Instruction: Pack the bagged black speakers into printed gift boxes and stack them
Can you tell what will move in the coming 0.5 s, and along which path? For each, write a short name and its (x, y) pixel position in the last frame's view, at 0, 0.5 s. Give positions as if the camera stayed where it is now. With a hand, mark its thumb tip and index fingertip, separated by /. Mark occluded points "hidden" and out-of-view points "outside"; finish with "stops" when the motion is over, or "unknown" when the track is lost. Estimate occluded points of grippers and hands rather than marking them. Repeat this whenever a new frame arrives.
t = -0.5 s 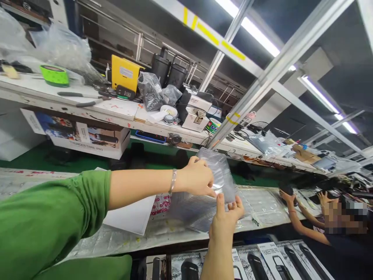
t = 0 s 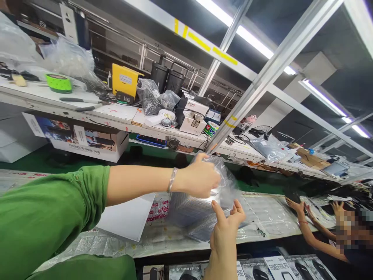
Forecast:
clear plastic tray insert: (221, 185) (143, 193)
left hand: (210, 186)/(207, 190) (107, 193)/(128, 179)
right hand: (215, 198)/(238, 200) (145, 210)/(155, 199)

